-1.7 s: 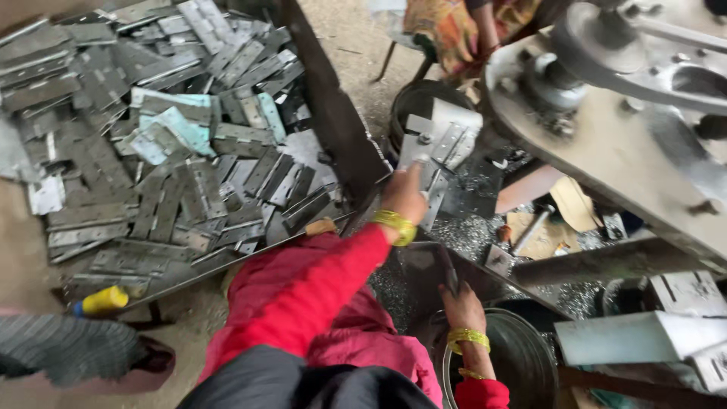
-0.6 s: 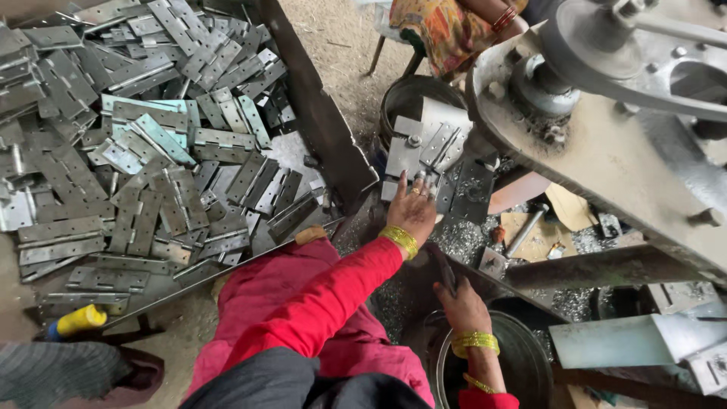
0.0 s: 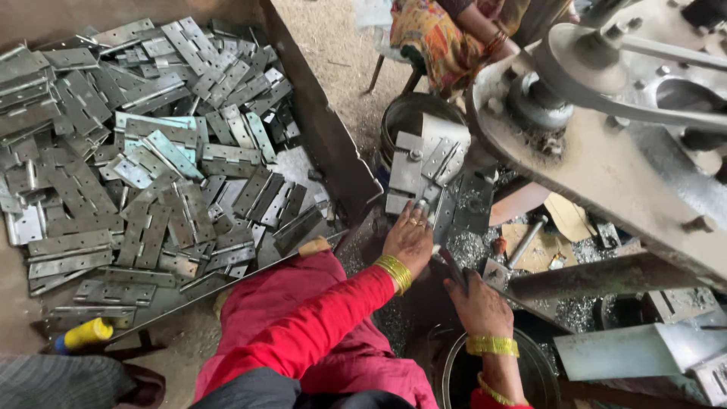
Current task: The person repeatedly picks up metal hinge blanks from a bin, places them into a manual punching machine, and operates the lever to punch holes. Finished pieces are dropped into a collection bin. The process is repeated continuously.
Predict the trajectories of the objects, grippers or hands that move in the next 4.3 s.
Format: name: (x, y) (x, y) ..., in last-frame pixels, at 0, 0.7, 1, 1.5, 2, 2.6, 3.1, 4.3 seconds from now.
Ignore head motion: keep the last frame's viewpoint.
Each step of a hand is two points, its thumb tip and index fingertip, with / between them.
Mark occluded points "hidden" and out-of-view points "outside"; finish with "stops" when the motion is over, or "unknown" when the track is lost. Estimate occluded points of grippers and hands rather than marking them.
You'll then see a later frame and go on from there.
bent metal lever handle: (451, 267) (458, 270) (454, 259) (450, 270) (447, 273) (438, 299) (443, 297) (452, 276)
steel butt hinge: (443, 160) (439, 124) hidden hidden hidden hidden hidden hidden
steel butt hinge: (429, 208) (433, 225) (433, 225) (412, 211) (427, 197) (431, 183) (441, 167) hidden
left hand: (429, 231)/(429, 212) (450, 145)/(448, 134) (434, 165)/(432, 159) (425, 231)/(420, 205) (434, 221)/(426, 200) (418, 186)/(426, 174) (413, 183)/(411, 172) (421, 242)/(426, 220)
right hand: (450, 280)/(470, 278) (465, 280)/(480, 278) (460, 265)/(474, 269) (448, 290)/(468, 290) (444, 294)/(460, 291) (436, 305)/(449, 309) (436, 306)/(453, 305) (451, 282)/(470, 280)

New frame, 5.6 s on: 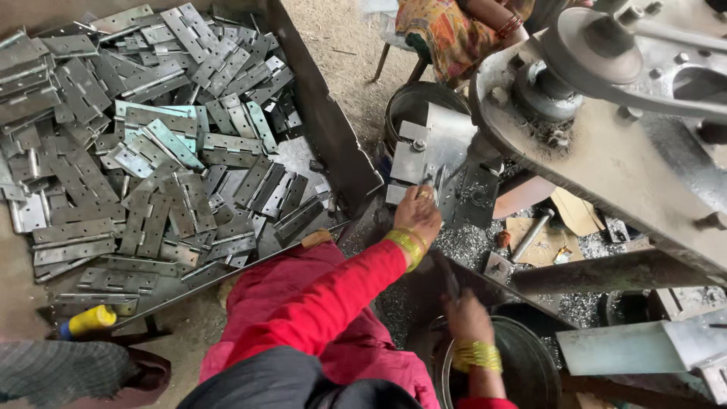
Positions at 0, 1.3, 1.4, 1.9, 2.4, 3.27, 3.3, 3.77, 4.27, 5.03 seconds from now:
bent metal lever handle: (448, 276) (444, 287) (451, 284) (471, 260) (458, 270) (443, 281) (446, 279) (448, 265) (440, 294) (442, 283)
steel butt hinge: (432, 185) (439, 153) (429, 155) (446, 145) stops
steel butt hinge: (300, 220) hidden hidden (307, 215) (415, 215) (431, 190) (432, 184) (433, 177) (434, 172) (441, 143)
left hand: (412, 185)/(419, 180) (434, 176)/(433, 170) (426, 187)/(428, 177) (299, 211)/(292, 204) (409, 223)/(408, 208) (431, 212)/(428, 206) (430, 213)/(428, 207) (417, 171)/(424, 174) (414, 172)/(420, 174) (435, 166)/(434, 161)
right hand: (444, 295)/(458, 298) (437, 304)/(447, 308) (444, 299)/(454, 297) (416, 253)/(424, 236) (452, 233)/(479, 214) (444, 294)/(457, 299) (444, 293)/(457, 297) (451, 281)/(454, 298) (440, 295)/(450, 303) (442, 301)/(451, 302)

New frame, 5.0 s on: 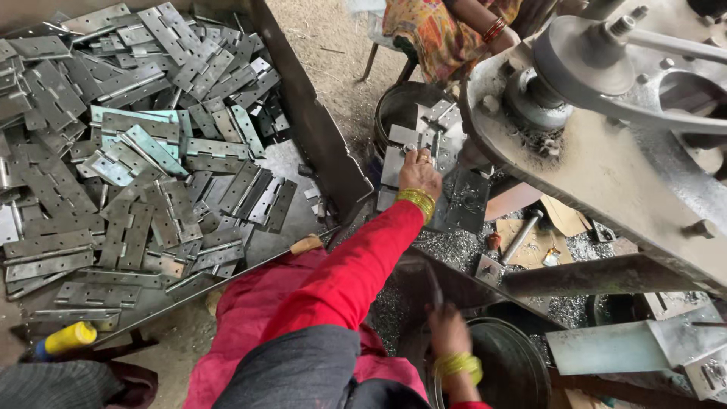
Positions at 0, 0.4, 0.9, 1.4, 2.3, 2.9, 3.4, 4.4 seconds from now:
bent metal lever handle: (434, 286) (432, 285) (438, 268) (443, 264) (438, 285) (435, 288) (436, 286) (437, 277)
steel butt hinge: hidden hidden hidden hidden (437, 193) (419, 189) (421, 189) (436, 151)
left hand: (425, 170)/(424, 164) (425, 177)/(423, 178) (426, 215)/(419, 188) (422, 175)/(430, 161) (448, 210)/(442, 206) (423, 210)/(419, 203) (423, 220)/(419, 215) (428, 173)/(422, 172)
right hand: (434, 306)/(443, 305) (431, 303)/(442, 303) (443, 281)/(463, 283) (445, 271)/(458, 271) (434, 296)/(456, 287) (429, 303)/(443, 305) (430, 300)/(442, 303) (435, 297)/(450, 299)

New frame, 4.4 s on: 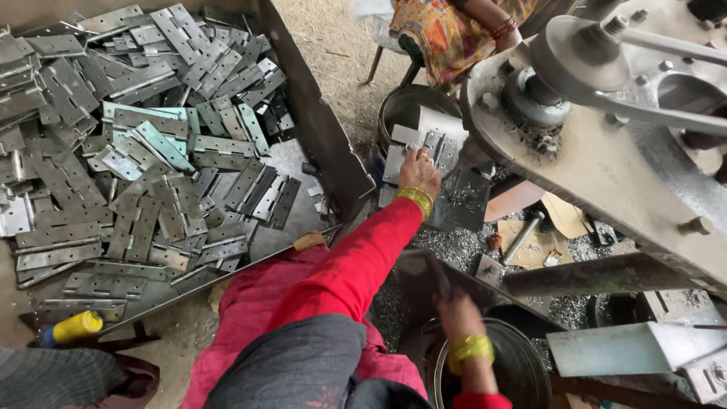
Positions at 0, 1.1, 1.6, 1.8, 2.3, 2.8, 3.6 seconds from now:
bent metal lever handle: (438, 276) (450, 260) (445, 268) (445, 268) (444, 268) (444, 269) (445, 274)
steel butt hinge: (260, 191) (261, 187) (281, 199) (272, 199) (281, 203) (280, 209) (337, 144)
left hand: (430, 173)/(424, 172) (268, 192)/(242, 177) (272, 215)/(270, 202) (258, 182)/(253, 177) (291, 229)/(272, 198) (287, 227)/(275, 205) (324, 184)/(326, 170)
right hand: (435, 296)/(451, 299) (458, 281)/(475, 271) (444, 283)/(467, 277) (442, 281)/(461, 276) stops

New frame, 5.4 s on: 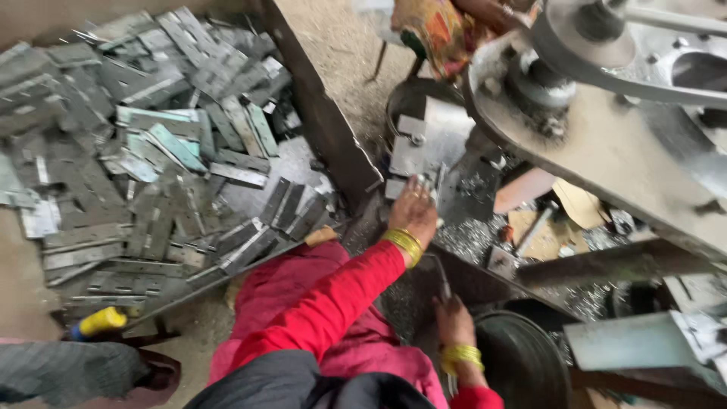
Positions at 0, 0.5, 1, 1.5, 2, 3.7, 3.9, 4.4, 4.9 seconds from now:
bent metal lever handle: (443, 282) (453, 274) (449, 276) (445, 281) (453, 271) (452, 265) (441, 289) stops
steel butt hinge: (432, 182) (431, 165) (438, 158) (447, 146) (444, 150) hidden hidden hidden hidden
steel butt hinge: hidden hidden hidden hidden hidden (436, 176) (430, 163) (444, 154) (448, 142)
left hand: (432, 206)/(432, 194) (420, 168)/(424, 163) (417, 158)/(425, 150) (422, 157)/(415, 144) (443, 172)/(438, 157) (426, 185)/(435, 182) (421, 178)/(426, 179) (418, 159)/(430, 159) (429, 161)/(429, 151)
right hand: (439, 294)/(450, 296) (445, 291)/(459, 295) (440, 293)/(452, 296) (441, 294)/(453, 298) (454, 279)/(474, 275) (447, 285)/(464, 288) (439, 296)/(456, 295) (435, 296)/(449, 300) (432, 308)/(440, 305)

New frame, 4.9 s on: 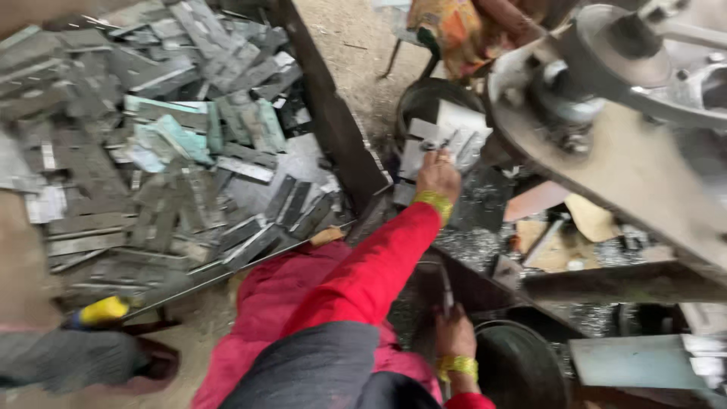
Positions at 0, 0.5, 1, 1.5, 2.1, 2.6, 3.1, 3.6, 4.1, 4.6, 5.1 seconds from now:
bent metal lever handle: (446, 293) (459, 282) (459, 282) (465, 289) (449, 292) (447, 293) (449, 291) (449, 294) (447, 293) (466, 283) (466, 283)
steel butt hinge: (289, 201) (289, 201) (281, 189) (442, 217) (439, 186) (439, 188) (443, 171) (456, 156) (461, 145) hidden hidden
steel butt hinge: hidden hidden hidden hidden hidden hidden hidden hidden hidden (439, 223) (450, 204)
left hand: (439, 165)/(441, 155) (312, 225)/(297, 205) (280, 196)/(269, 191) (450, 235)/(449, 212) (442, 204)/(439, 201) (444, 203)/(440, 204) (423, 165)/(441, 161) (423, 154)/(436, 155) (444, 167)/(437, 158) (437, 237)/(451, 224) (457, 220)/(451, 204)
right hand: (434, 314)/(442, 311) (487, 277)/(507, 274) (474, 269)/(487, 265) (474, 274)/(492, 269) (440, 302)/(455, 305) (436, 302)/(448, 307) (440, 304)/(453, 306) (440, 304)/(453, 307) (437, 305)/(452, 307) (483, 268)/(515, 253) (486, 270)/(513, 256)

